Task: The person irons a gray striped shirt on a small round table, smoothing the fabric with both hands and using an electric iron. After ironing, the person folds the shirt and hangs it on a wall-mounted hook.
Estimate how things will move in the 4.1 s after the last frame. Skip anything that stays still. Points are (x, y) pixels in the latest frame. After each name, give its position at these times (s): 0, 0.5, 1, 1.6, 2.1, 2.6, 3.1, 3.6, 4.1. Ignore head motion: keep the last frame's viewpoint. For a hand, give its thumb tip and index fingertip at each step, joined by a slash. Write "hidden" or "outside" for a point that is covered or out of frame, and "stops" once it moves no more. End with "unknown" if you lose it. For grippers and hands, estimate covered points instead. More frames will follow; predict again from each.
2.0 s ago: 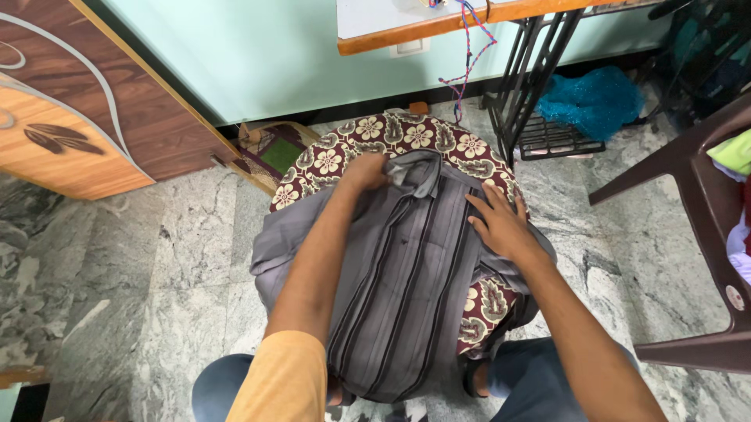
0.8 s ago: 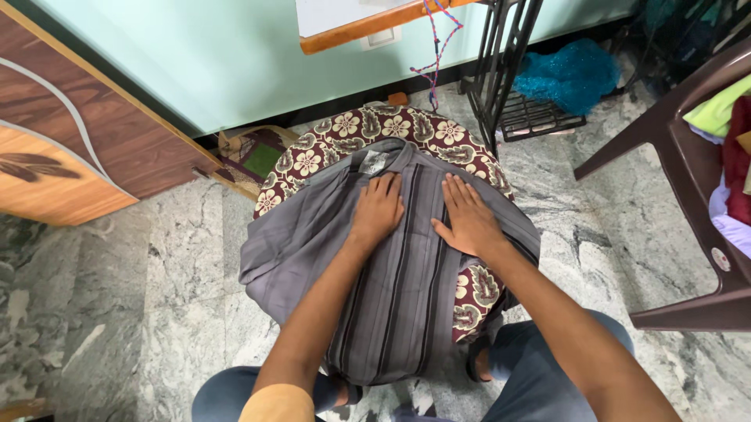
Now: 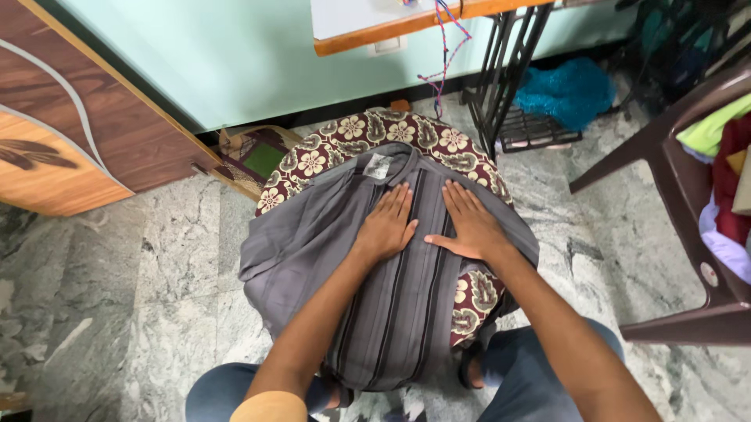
cream and steel electric iron: hidden hidden outside outside (453, 81) (456, 211) (441, 199) (437, 203) (417, 204)
left hand: (415, 224)/(407, 191) (409, 228)/(399, 197) (419, 232)/(403, 200) (418, 227)/(402, 195) (404, 212)/(392, 189) (391, 196)/(394, 192) (391, 166)/(387, 158) (391, 171)/(385, 162) (386, 178)/(383, 172)
right hand: (428, 235)/(447, 187) (471, 192)/(470, 177) (477, 166)/(477, 155) outside (447, 42)/(463, 52) (438, 179)/(450, 186) (423, 168)/(443, 162) (416, 174)/(433, 170) (404, 164)/(409, 180)

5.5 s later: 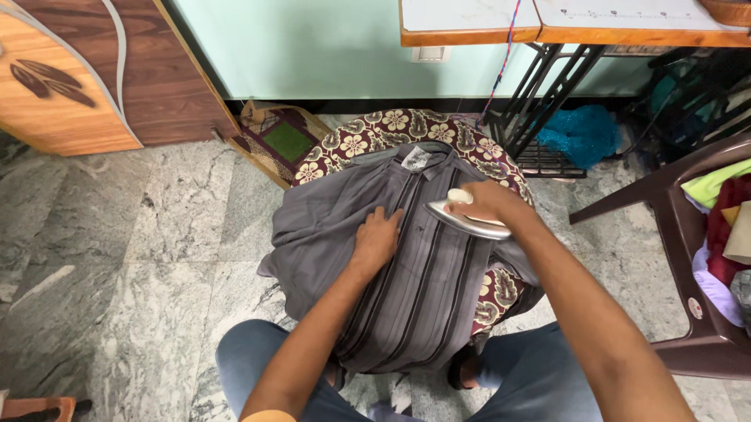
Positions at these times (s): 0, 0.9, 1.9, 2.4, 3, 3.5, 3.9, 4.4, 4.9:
cream and steel electric iron: (469, 216) (475, 217) (473, 209) (463, 220) (452, 211) (480, 218) (475, 224) (500, 53) outside
left hand: (398, 232)/(399, 211) (397, 238)/(380, 230) (394, 241)/(378, 236) (394, 242)/(378, 235) (393, 242)/(378, 236) (393, 242)/(377, 236) (391, 244)/(378, 239) (418, 105)/(412, 102) (429, 11)/(423, 13)
right hand: (451, 213)/(462, 200) (445, 203)/(472, 202) (463, 182)/(482, 173) (447, 208)/(454, 194) (435, 198)/(443, 184) (468, 195)/(490, 186) (459, 199)/(474, 193) (516, 68)/(519, 59) outside

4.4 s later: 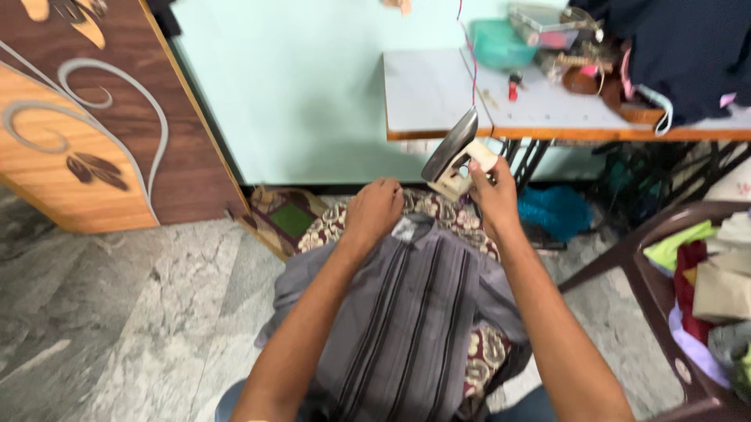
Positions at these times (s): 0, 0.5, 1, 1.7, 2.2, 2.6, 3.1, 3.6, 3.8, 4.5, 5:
gray striped shirt: (399, 316) (399, 316) (399, 316) (410, 312) (419, 318) (402, 388) (370, 408) (236, 274) (179, 141) outside outside
cream and steel electric iron: (458, 158) (449, 90) (451, 74) (451, 74) (451, 74) (451, 74) (451, 74) (451, 74) (451, 74) (451, 74) hidden
left hand: (399, 195)/(394, 193) (403, 130)/(399, 131) (408, 182)/(405, 182) (402, 237)/(400, 225) (404, 218)/(406, 208) (375, 230)/(379, 218) (331, 256)/(334, 237) (257, 117)/(269, 102) outside outside outside
right hand: (472, 168)/(474, 161) (452, 96)/(464, 97) (453, 128)/(467, 124) (429, 240)/(443, 233) (461, 238)/(457, 221) (411, 315)/(411, 282) (393, 267)/(383, 256) (309, 163)/(293, 165) (270, 75)/(258, 92) outside outside

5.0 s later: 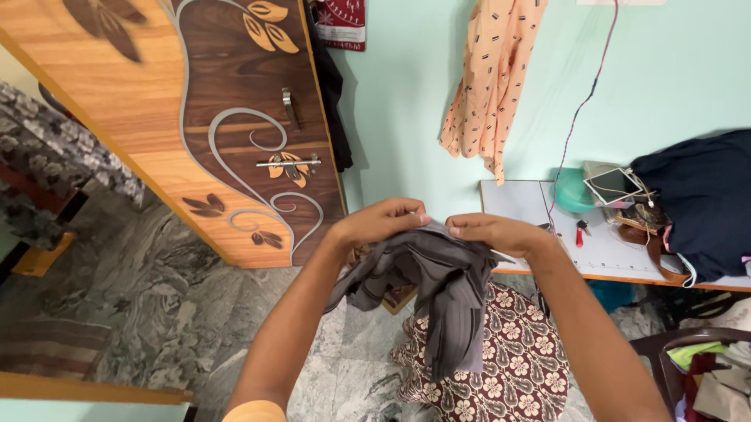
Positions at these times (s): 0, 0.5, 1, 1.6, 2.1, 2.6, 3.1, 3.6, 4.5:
gray striped shirt: (432, 287) (442, 306) (453, 283) (403, 196) (398, 158) (425, 84) (446, 8) (437, 16) (453, 16)
left hand: (428, 219)/(419, 233) (435, 204)/(444, 214) (459, 182)/(462, 192) (417, 124)/(428, 129) (416, 61)/(425, 71) outside outside outside outside
right hand: (455, 231)/(451, 239) (471, 207)/(458, 220) (480, 182)/(471, 191) (456, 128)/(442, 129) (453, 73)/(442, 69) outside outside outside outside

